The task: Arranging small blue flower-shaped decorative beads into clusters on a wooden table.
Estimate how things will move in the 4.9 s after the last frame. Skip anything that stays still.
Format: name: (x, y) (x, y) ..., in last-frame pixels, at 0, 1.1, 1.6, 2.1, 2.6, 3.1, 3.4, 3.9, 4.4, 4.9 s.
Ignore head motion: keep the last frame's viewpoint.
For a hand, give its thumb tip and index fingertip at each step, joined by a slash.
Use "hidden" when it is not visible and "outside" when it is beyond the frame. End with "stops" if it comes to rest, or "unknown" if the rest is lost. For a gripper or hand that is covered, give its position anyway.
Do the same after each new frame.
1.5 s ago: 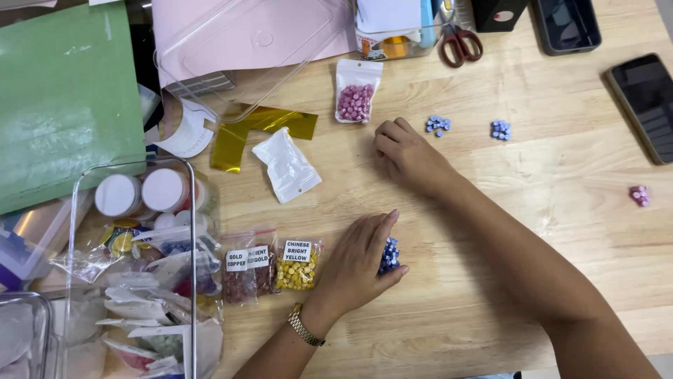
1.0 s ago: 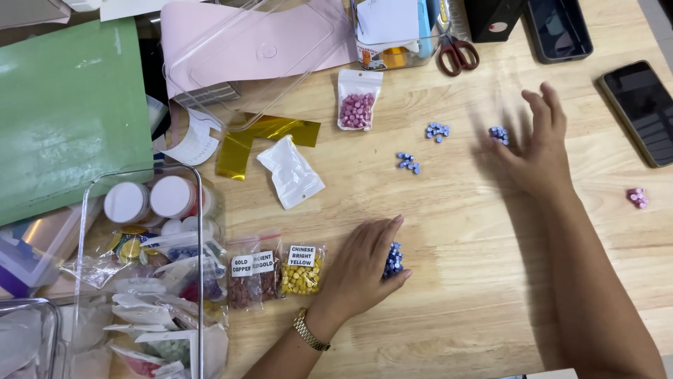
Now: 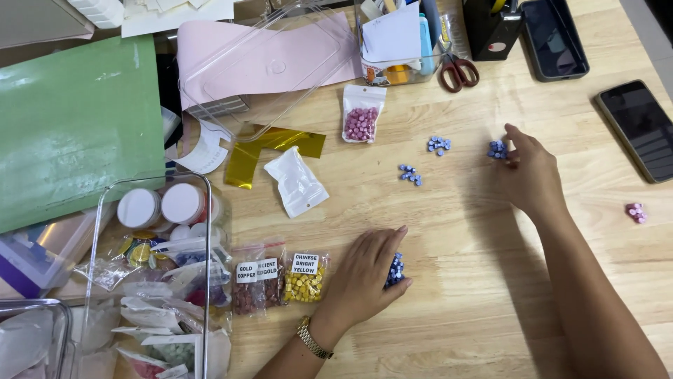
cluster of blue beads: (439, 145) (439, 145) (439, 145) (432, 147) (441, 142) (450, 137) stops
cluster of blue beads: (497, 149) (495, 146) (504, 137) stops
left hand: (411, 280)/(405, 228) (408, 282)/(405, 231) (408, 281)/(404, 229) (409, 283)/(405, 231) (409, 282)/(405, 230) (409, 283)/(405, 230) (409, 282)/(406, 230) (404, 277)/(392, 218) (397, 269)/(384, 215) (400, 270)/(388, 217)
right hand: (502, 164)/(506, 128) (482, 135)/(489, 137) (491, 120)/(493, 122) (415, 145)/(418, 133) (429, 121)/(421, 110) (388, 184)/(381, 165) (392, 143)/(381, 134) (415, 220)/(414, 212) (396, 261)/(392, 250) (399, 262)/(395, 253)

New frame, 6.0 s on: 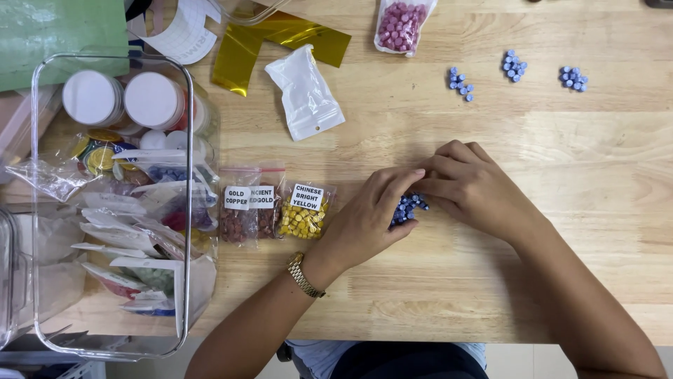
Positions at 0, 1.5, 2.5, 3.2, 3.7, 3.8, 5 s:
cluster of blue beads: hidden (459, 172) hidden hidden (463, 174) (464, 175) (593, 110)
right hand: (419, 194)/(410, 186) (466, 183)/(464, 176) (453, 185)/(449, 176) (416, 203)/(412, 192) (475, 171)/(474, 165) (478, 172)/(474, 164) (570, 97)/(582, 97)

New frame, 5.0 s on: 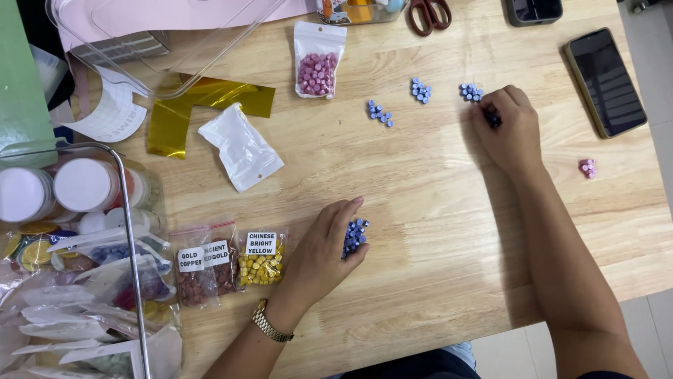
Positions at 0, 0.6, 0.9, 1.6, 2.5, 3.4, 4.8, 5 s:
right hand: (474, 107)/(484, 106) (377, 222)/(372, 204) (362, 228)/(362, 217) (385, 218)/(381, 199) (361, 236)/(354, 227) (393, 202)/(389, 185) (397, 189)/(395, 182) (370, 219)/(368, 208)

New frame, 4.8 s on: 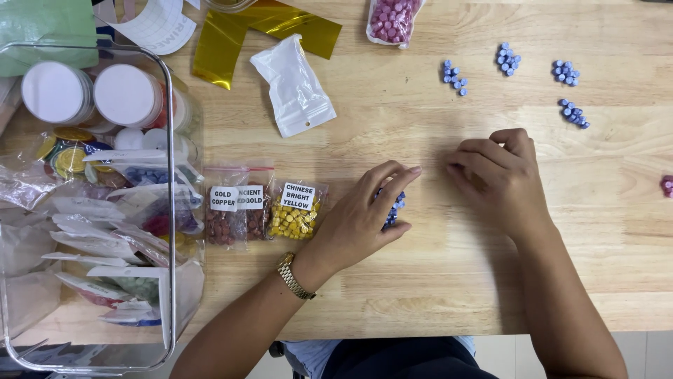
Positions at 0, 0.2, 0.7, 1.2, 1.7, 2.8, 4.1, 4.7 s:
cluster of blue beads: hidden (462, 152) (462, 152) (462, 152) (462, 162) (468, 154) (484, 150) (524, 116)
right hand: (453, 168)/(453, 160) (419, 195)/(420, 183) (395, 201)/(392, 194) (414, 184)/(411, 178) (455, 157)/(452, 150) (397, 188)/(395, 184) (462, 137)/(471, 138) (505, 101)/(512, 109)

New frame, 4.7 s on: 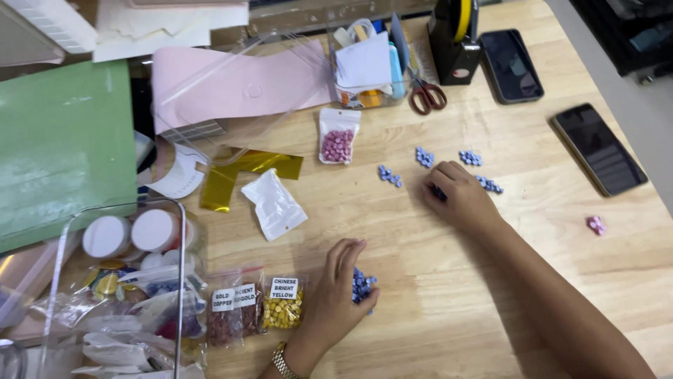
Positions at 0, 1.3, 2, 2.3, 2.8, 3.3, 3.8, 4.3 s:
left hand: (373, 286)/(363, 241) (376, 291)/(374, 249) (383, 297)/(380, 253) (399, 344)/(382, 294) (394, 282)/(382, 279) (354, 267)/(363, 239) (360, 288)/(365, 242) (385, 297)/(378, 244)
right hand: (425, 184)/(432, 188) (396, 200)/(396, 191) (385, 238)/(378, 234) (400, 247)/(389, 247) (399, 250)/(389, 250) (379, 276)/(374, 254) (376, 294)/(373, 277) (379, 288)/(375, 278)

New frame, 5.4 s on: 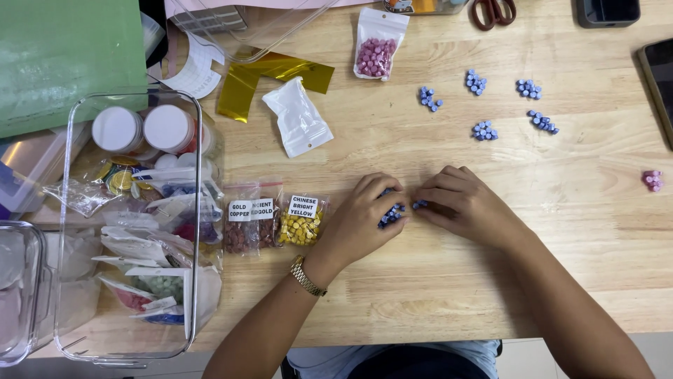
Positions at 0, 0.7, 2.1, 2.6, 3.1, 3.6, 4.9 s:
left hand: (405, 218)/(405, 202) (402, 213)/(399, 205) (409, 248)/(413, 184) (410, 247)/(414, 183) (410, 244)/(414, 179) (408, 233)/(411, 173) (406, 206)/(395, 167)
right hand: (416, 211)/(414, 199) (411, 189)/(410, 181) (396, 227)/(396, 212) (402, 218)/(401, 202) (421, 199)/(423, 174) (421, 185)/(421, 165) (411, 179)/(405, 159)

